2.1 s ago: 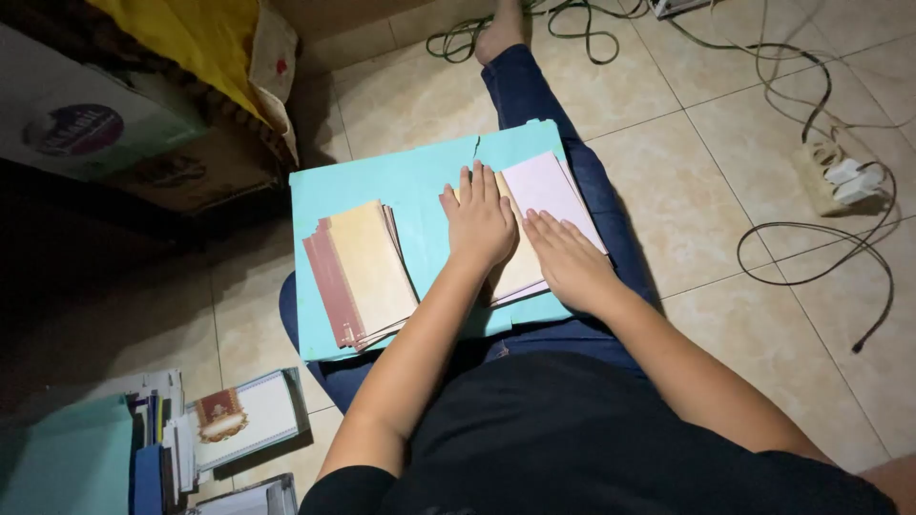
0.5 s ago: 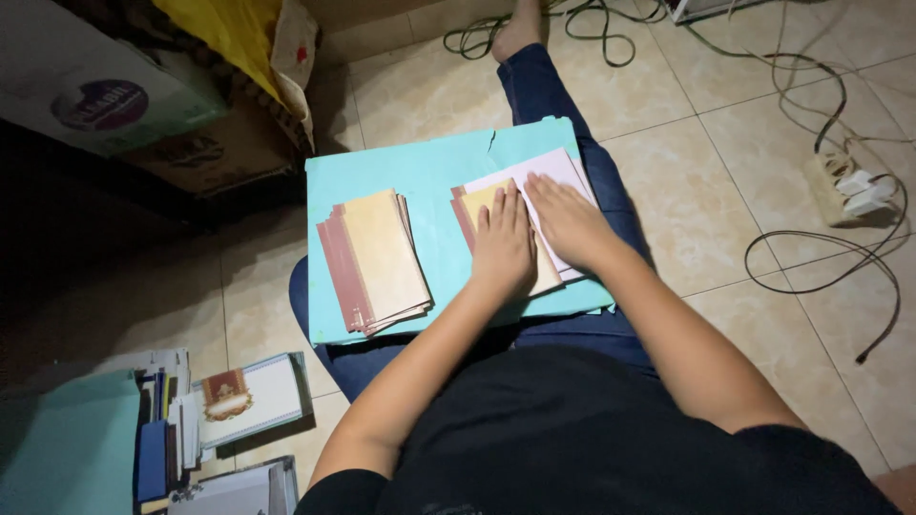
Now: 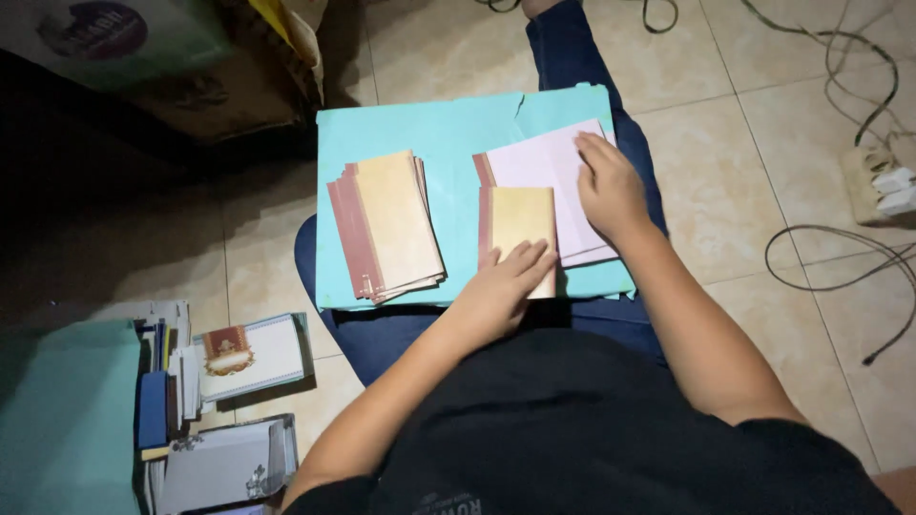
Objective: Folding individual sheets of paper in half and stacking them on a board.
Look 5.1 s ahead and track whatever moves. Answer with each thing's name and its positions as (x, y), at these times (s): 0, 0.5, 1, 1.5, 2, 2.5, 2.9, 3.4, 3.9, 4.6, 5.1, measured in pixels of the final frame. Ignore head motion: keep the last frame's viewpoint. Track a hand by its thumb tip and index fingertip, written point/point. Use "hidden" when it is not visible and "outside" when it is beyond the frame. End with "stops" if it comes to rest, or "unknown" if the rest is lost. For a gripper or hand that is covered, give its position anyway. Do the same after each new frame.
stack of unfolded pale pink sheets: (551, 197) (551, 197) (576, 207) (580, 178) (567, 198) (563, 194) (556, 201) stops
cream sheet with maroon border: (517, 240) (390, 225) stops
cream sheet with maroon border: hidden hidden hidden hidden hidden hidden hidden (559, 202) (525, 216) stops
left hand: (521, 304)/(555, 255) (452, 281)/(437, 239) (569, 184)/(547, 148) (508, 188)/(492, 166) (507, 217)/(498, 189) (517, 199)/(499, 169) (567, 213)/(562, 177) (563, 207)/(552, 173) (536, 189)/(532, 156) (540, 186)/(533, 147) (542, 182)/(534, 149)
right hand: (584, 165)/(576, 139) (591, 207)/(634, 181) (615, 203)/(627, 192) (632, 196)/(652, 165) (612, 214)/(606, 189) (605, 204)/(622, 188) (589, 200)/(596, 176) (589, 204)/(591, 179) (562, 234)/(549, 213) (566, 218)/(549, 181) (557, 187)/(544, 154)

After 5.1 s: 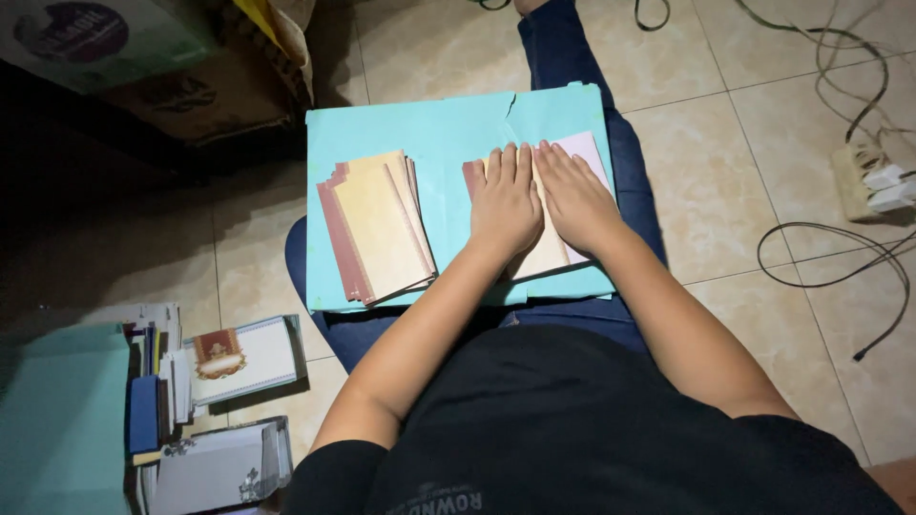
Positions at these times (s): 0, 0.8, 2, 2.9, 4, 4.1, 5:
cream sheet with maroon border: (515, 217) (514, 217) (510, 216) (391, 212) (381, 223) stops
cream sheet with maroon border: hidden hidden hidden (543, 209) (538, 201) (528, 205) (517, 216)
left hand: (532, 183)/(525, 149) (537, 185)/(522, 149) (530, 190)/(523, 155) (414, 257)/(435, 223) (543, 192)/(531, 161) (537, 186)/(523, 150) (539, 193)/(539, 156)
right hand: (547, 187)/(535, 154) (552, 215)/(541, 180) (553, 219)/(540, 183) (578, 240)/(566, 238) (552, 255)/(551, 205) (539, 266)/(541, 215) (568, 244)/(548, 208)

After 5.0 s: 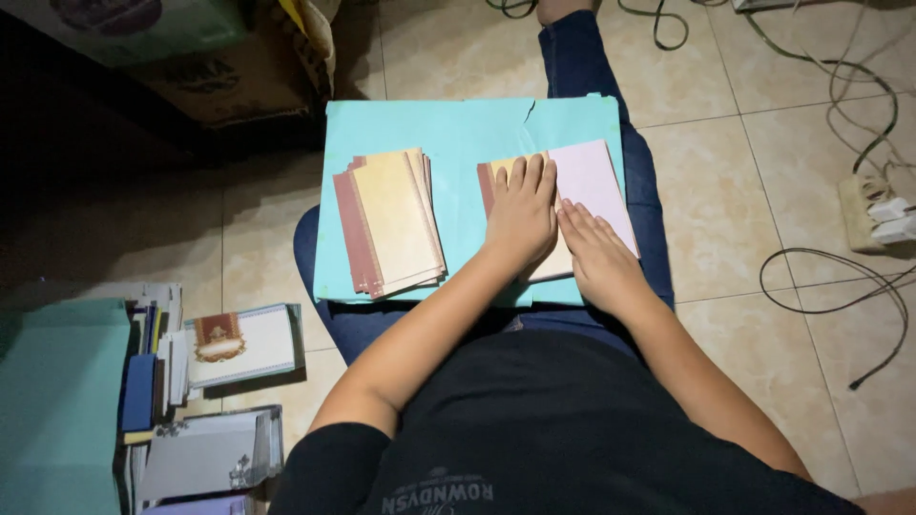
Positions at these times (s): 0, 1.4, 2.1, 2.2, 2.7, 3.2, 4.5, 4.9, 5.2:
cream sheet with maroon border: (527, 220) (527, 219) (527, 219) (528, 219) (526, 218) (525, 218) (514, 225) (427, 205) (394, 214)
left hand: (551, 199)/(552, 164) (541, 184)/(545, 149) (543, 187)/(544, 153) (545, 187)/(548, 159) (551, 185)/(553, 153) (552, 192)/(551, 157) (544, 311)/(546, 231) (428, 261)/(437, 207) (415, 273)/(419, 234)
right hand: (575, 251)/(559, 215) (564, 204)/(551, 169) (561, 204)/(550, 168) (560, 197)/(550, 162) (565, 213)/(552, 180) (572, 234)/(558, 201) (569, 214)/(555, 188) (564, 218)/(557, 190) (562, 218)/(556, 189)

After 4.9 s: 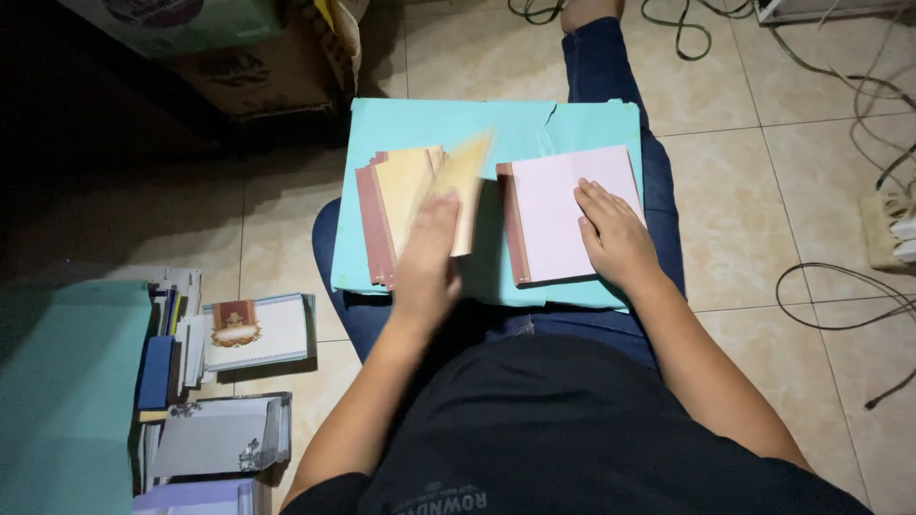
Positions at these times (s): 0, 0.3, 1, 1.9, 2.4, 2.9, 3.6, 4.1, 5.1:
cream sheet with maroon border: (447, 200) (413, 210) stops
cream sheet with maroon border: (571, 216) (571, 216) (574, 210) (540, 217) stops
left hand: (446, 255)/(459, 202) (431, 267)/(437, 229) (588, 226)/(588, 187) (572, 205)/(575, 174) (566, 192)/(565, 158) (566, 191)/(561, 158) (566, 190)/(559, 157) (573, 184)/(571, 153) (567, 182)/(557, 150)
right hand: (581, 220)/(574, 193) (579, 219)/(574, 192) (597, 224)/(645, 203) (586, 248)/(571, 212) (580, 218)/(568, 185) (575, 191)/(566, 159) (577, 190)/(566, 157) (583, 225)/(572, 190) (581, 212)/(571, 177)

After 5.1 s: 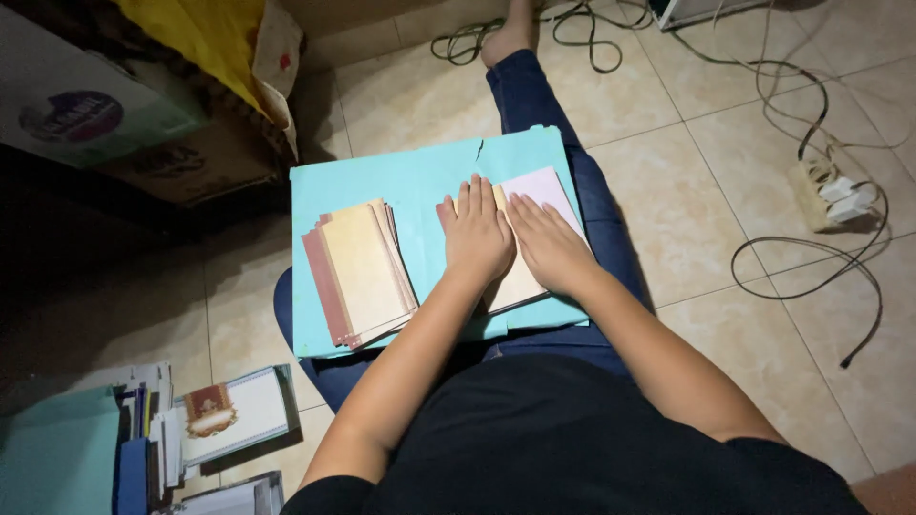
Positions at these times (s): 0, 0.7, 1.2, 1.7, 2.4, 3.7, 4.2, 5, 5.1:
cream sheet with maroon border: (492, 250) (492, 252) (495, 251) (491, 249) (491, 249) (488, 247) (477, 274) (358, 267) (356, 270)
left hand: (501, 214)/(487, 184) (505, 212)/(489, 183) (505, 213)/(492, 184) (511, 238)/(504, 202) (506, 238)/(497, 203) (507, 250)/(496, 214) (498, 336)/(511, 283) (413, 305)/(400, 274) (436, 286)/(434, 251)
right hand: (521, 239)/(505, 207) (535, 269)/(514, 236) (518, 228)/(504, 197) (522, 242)/(511, 208) (516, 232)/(503, 198) (512, 224)/(498, 194) (537, 258)/(525, 229) stops

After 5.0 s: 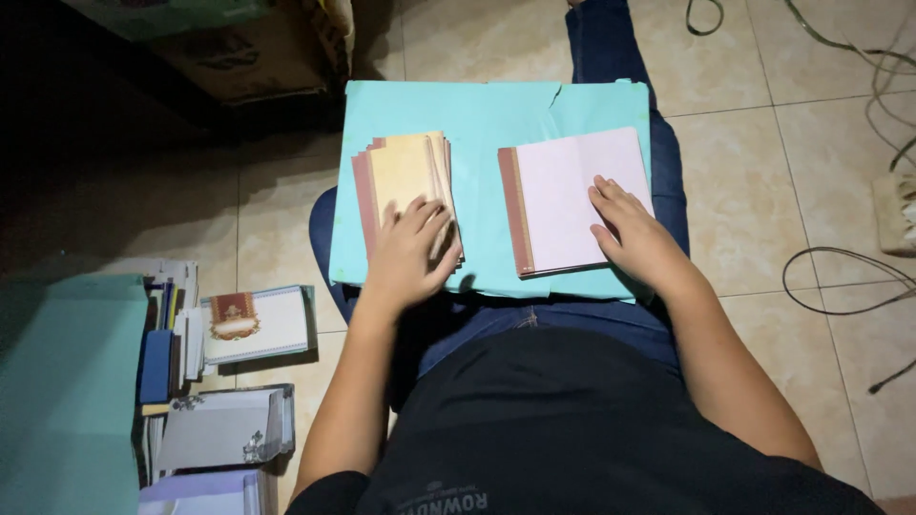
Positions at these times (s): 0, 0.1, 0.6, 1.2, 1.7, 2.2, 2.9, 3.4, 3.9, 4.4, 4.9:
cream sheet with maroon border: (575, 202) (575, 202) (575, 202) (562, 196) (545, 206) stops
left hand: (461, 249)/(452, 215) (486, 234)/(492, 198) (583, 227)/(586, 185) (561, 207)/(567, 177) (580, 192)/(581, 155) (573, 176)/(572, 141) (572, 174)/(569, 139) (570, 174)/(564, 138) (568, 173)/(562, 137) (575, 174)/(577, 138) (574, 172)/(576, 134)
right hand: (593, 228)/(590, 191) (592, 228)/(588, 192) (609, 221)/(652, 185) (571, 257)/(572, 209) (591, 233)/(576, 202) (588, 207)/(573, 169) (590, 228)/(576, 191) (585, 195)/(572, 159) (584, 179)/(571, 144) (586, 196)/(577, 161) (596, 234)/(579, 197)

